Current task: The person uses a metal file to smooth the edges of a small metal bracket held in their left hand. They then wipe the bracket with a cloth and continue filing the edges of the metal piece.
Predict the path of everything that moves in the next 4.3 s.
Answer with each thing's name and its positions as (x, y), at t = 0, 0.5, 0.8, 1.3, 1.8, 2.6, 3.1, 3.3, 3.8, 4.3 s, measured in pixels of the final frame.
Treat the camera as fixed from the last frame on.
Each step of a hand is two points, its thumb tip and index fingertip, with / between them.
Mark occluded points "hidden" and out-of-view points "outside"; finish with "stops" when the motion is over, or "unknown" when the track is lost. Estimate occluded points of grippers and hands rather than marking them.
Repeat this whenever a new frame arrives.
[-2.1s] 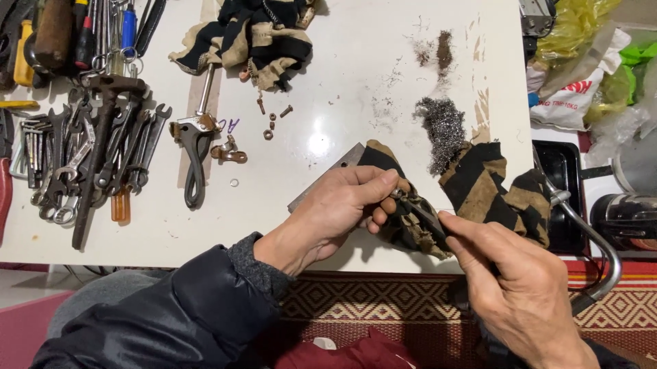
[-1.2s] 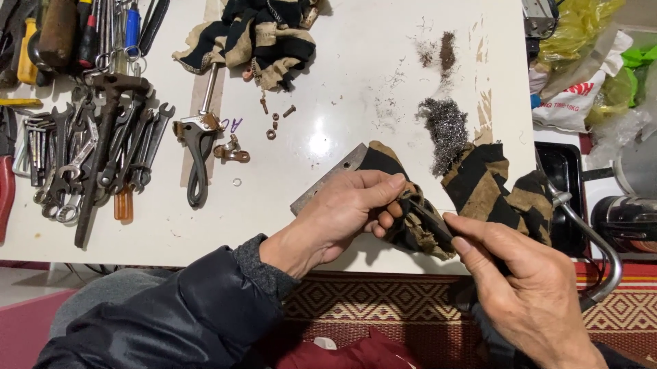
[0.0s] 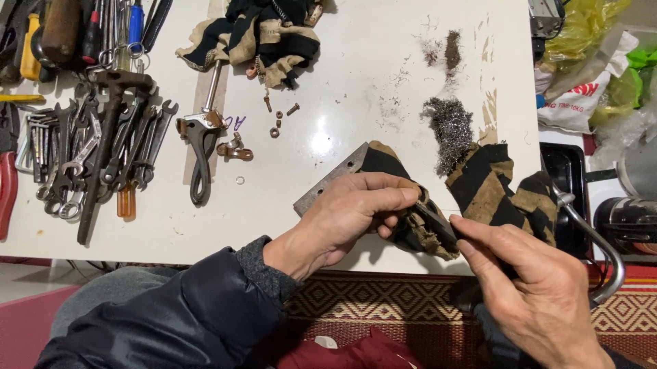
flat rusty metal file: (443, 227) (446, 228) (442, 224) (440, 228) (446, 224) (440, 221) (586, 303) (588, 301) (585, 303) (586, 317)
black and tan striped cloth: (411, 211) (411, 211) (411, 211) (411, 211) (411, 211) (411, 211) (395, 177) (393, 176) (388, 183) (394, 179)
shiny silver bolt: hidden hidden hidden (408, 207) (402, 191) (411, 202) (416, 208) (418, 211) (406, 218) (411, 215)
left hand: (415, 196)/(419, 199) (418, 198)/(422, 200) (414, 196)/(425, 199) (408, 195)/(407, 203) (410, 195)/(421, 193) (410, 195)/(413, 207) (418, 210)/(424, 213) (417, 211)/(418, 205) (411, 192)/(392, 242) (404, 218)/(412, 212)
right hand: (462, 248)/(452, 221) (463, 246)/(453, 220) (459, 246)/(450, 222) (457, 249)/(447, 227) (465, 245)/(457, 221) (451, 242)/(448, 223) (432, 227)/(430, 200) (432, 227)/(428, 208) (424, 227)/(421, 212) (429, 237)/(426, 226)

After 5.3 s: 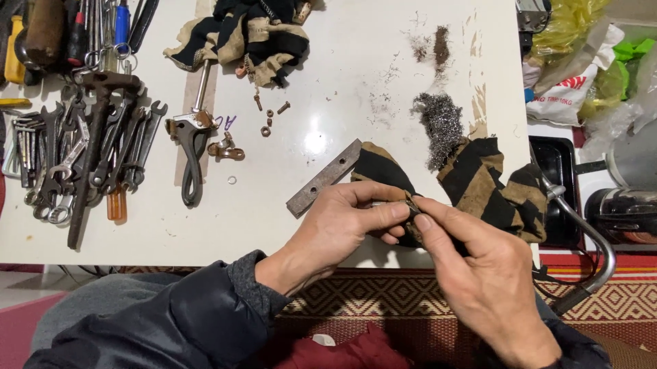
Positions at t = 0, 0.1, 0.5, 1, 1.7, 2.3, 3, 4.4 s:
left hand: (406, 211)/(411, 201) (403, 206)/(408, 201) (403, 204)/(406, 201) (400, 209)/(407, 204) (400, 209)/(407, 214) (400, 211)/(395, 228) (389, 200)/(399, 218) (392, 217)/(401, 206)
right hand: (422, 223)/(416, 199) (431, 223)/(419, 198) (428, 233)/(419, 205) (427, 232)/(414, 208) (421, 234)/(413, 211) (425, 238)/(412, 211) (423, 232)/(416, 202) (427, 235)/(416, 215)

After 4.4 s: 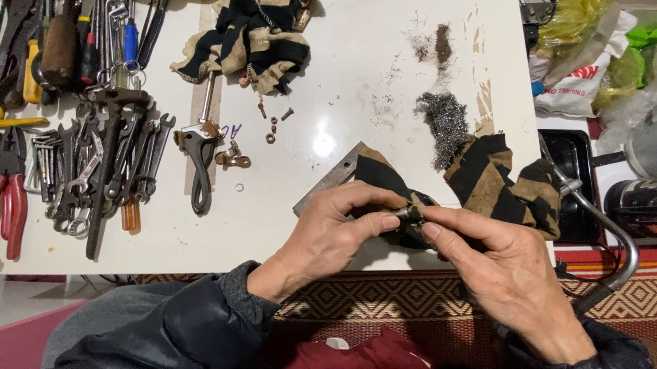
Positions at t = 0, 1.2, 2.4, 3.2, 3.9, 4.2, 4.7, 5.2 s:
black and tan striped cloth: (388, 180) (388, 188) (396, 190) (403, 199) (414, 194) (423, 197) (437, 198) (453, 194)
shiny silver bolt: (401, 213) (394, 217) (385, 201) (368, 197) hidden hidden hidden (243, 134)
left hand: (395, 218)/(404, 207) (386, 211)/(398, 209) (387, 196)/(392, 188) (369, 193)/(370, 190) (243, 122)/(251, 112) (235, 125)/(249, 127) (237, 130)/(251, 132) (271, 148)/(268, 144)
right hand: (432, 235)/(421, 215) (418, 238)/(405, 224) (426, 226)/(418, 209) (442, 219)/(439, 203) (473, 205)/(468, 194) (478, 216)/(476, 198) (500, 226)/(512, 206) (528, 217)/(533, 201)

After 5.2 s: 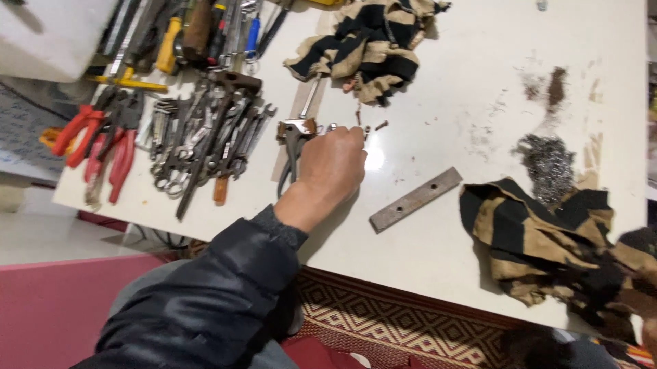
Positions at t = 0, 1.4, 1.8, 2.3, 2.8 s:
flat rusty metal file: hidden (576, 218) (420, 229) (453, 253) (437, 234)
black and tan striped cloth: (518, 241) (501, 236) stops
left hand: (356, 155)/(353, 150) (370, 163)/(385, 163) (335, 150)/(329, 152) (398, 234)/(383, 218) (358, 175)/(352, 180)
right hand: (604, 285)/(614, 270) (644, 262)/(630, 244) (464, 338)/(435, 284) (465, 304)/(467, 270) (460, 281)/(452, 280)

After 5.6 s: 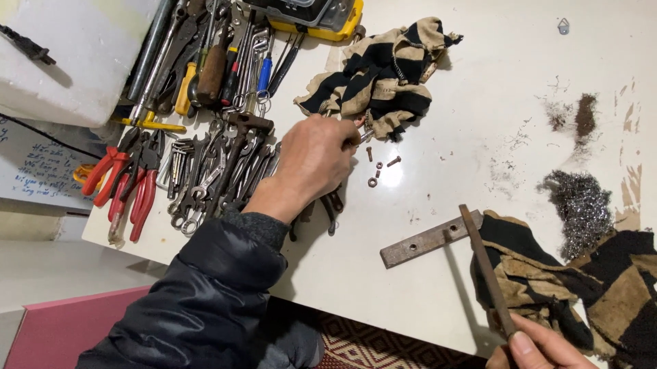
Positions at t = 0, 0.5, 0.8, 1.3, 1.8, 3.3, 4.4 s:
flat rusty metal file: hidden (482, 271) (481, 272) (479, 275) (459, 299) (451, 289) (457, 286)
small rusty screw: (370, 154) (370, 154) (370, 155) hidden hidden (413, 243) (425, 243)
left hand: (353, 148)/(353, 140) (341, 155)/(358, 154) (343, 152)/(358, 155) (383, 179)/(379, 180) (408, 258)/(404, 259) (419, 248)/(415, 243) (426, 245)/(432, 235)

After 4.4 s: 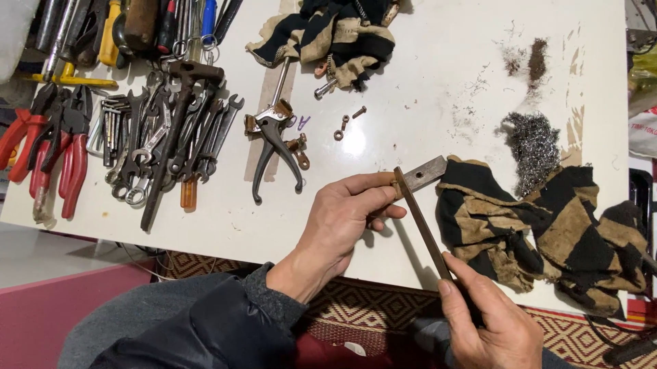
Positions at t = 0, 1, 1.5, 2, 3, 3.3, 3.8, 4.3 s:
flat rusty metal file: (425, 228) (422, 224) (426, 220) (427, 218) (425, 161) (419, 151) (410, 134) (406, 122)
small rusty screw: (395, 186) (397, 188) (401, 187) (405, 186) (406, 138) (400, 129) (397, 124) (394, 118)
left hand: (396, 189)/(401, 181) (395, 191)/(403, 184) (411, 199)/(422, 194) (407, 190)/(415, 184) (406, 142)/(415, 134) (401, 131)/(411, 125) (397, 126)/(411, 123) (392, 120)/(402, 115)
right hand: (444, 283)/(446, 257) (440, 281)/(444, 254) (447, 278)/(449, 251) (447, 277)/(453, 251) (442, 223)/(450, 194) (436, 210)/(443, 182) (422, 190)/(432, 163) (421, 177)/(431, 151)

